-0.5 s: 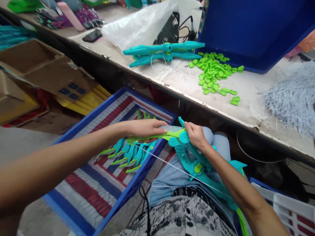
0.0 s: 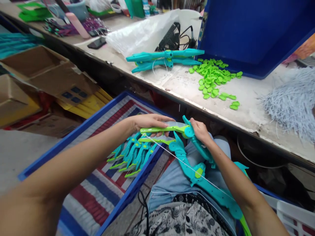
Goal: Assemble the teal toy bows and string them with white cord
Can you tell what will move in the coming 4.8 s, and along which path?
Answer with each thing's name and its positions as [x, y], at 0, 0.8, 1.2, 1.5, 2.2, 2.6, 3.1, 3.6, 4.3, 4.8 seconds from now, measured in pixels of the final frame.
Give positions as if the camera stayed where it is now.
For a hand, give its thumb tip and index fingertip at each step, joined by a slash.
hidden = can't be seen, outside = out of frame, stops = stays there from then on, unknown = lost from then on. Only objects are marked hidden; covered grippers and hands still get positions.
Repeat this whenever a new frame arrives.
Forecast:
teal toy bow with green tips: [210, 157] [217, 150] stops
teal toy bow with green tips: [199, 174] [199, 174] [191, 192] [193, 188] [198, 199] [194, 191] stops
white cord: [180, 193] [180, 193] [174, 204] [153, 234] outside [153, 213] [154, 208] [157, 206] stops
left hand: [170, 126]/[176, 122] [157, 163]/[157, 162] [158, 196]/[156, 197] [154, 197]/[150, 205] [154, 156]/[155, 159] [155, 138]/[157, 139] [155, 135]/[156, 137] stops
right hand: [190, 118]/[191, 129] [186, 149]/[182, 147] [169, 159]/[165, 154] [160, 154]/[155, 145] [169, 159]/[163, 148] [169, 161]/[164, 150] stops

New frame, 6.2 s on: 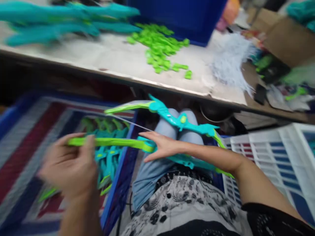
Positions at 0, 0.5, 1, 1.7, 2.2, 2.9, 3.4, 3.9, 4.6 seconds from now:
teal toy bow with green tips: [185, 160] hidden hidden [185, 163] [183, 157] [181, 157] [181, 157] [171, 169] [155, 179]
white cord: hidden hidden [204, 177] [167, 196] [147, 182] [146, 173] [147, 172] [146, 182] [136, 192]

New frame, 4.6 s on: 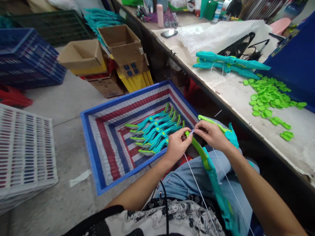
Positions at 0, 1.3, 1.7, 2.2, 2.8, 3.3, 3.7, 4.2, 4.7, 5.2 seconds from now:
teal toy bow with green tips: [241, 157] [241, 157] [241, 157] [241, 157] [241, 157] [244, 167] [245, 173] [201, 152] [144, 116] [150, 115]
teal toy bow with green tips: [221, 200] [222, 192] [226, 198] [234, 209] [234, 214] [231, 213] [231, 178] [191, 159] [142, 121] [151, 121]
white cord: [199, 190] [214, 184] [217, 187] [213, 193] [213, 191] [214, 207] [265, 179] [221, 148] [133, 112] [147, 114]
left hand: [192, 134]/[193, 133] [203, 130]/[198, 133] [201, 128]/[198, 130] [205, 135]/[202, 136] [192, 140]/[194, 137] [220, 185]/[226, 187] [226, 160]/[237, 152] [182, 146]/[187, 140] [136, 122]/[134, 121] [148, 121]/[144, 121]
right hand: [195, 130]/[195, 133] [202, 127]/[198, 129] [201, 130]/[197, 125] [206, 133]/[202, 136] [215, 144]/[211, 144] [244, 176]/[244, 164] [249, 181]/[238, 174] [274, 142]/[268, 139] [185, 103]/[186, 97] [181, 101]/[183, 95]

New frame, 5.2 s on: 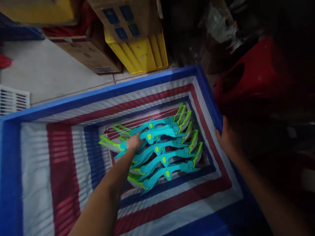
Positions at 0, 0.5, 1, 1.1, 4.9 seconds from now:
left hand: [144, 139]/[140, 134] [147, 137]/[145, 132] [147, 127]/[143, 120] [147, 128]/[144, 121] unknown

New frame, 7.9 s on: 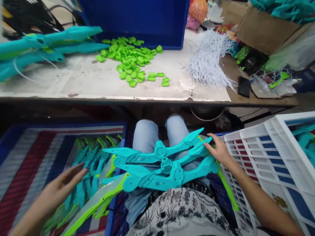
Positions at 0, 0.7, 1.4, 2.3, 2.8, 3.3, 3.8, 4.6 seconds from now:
teal toy bow with green tips: [160, 152] [167, 146] [158, 132] [168, 129] [168, 127] [167, 126] [167, 127] [170, 126]
small green plastic cap: [166, 82] [166, 82] [166, 82] [180, 90] [172, 106] [169, 126] [168, 126] hidden
right hand: [204, 140]/[206, 134] [119, 152]/[121, 142] [105, 144]/[106, 132] [182, 88]/[183, 91] [172, 107]/[169, 102] [168, 128]/[166, 124] [165, 129]/[163, 117] [166, 79]/[162, 78]

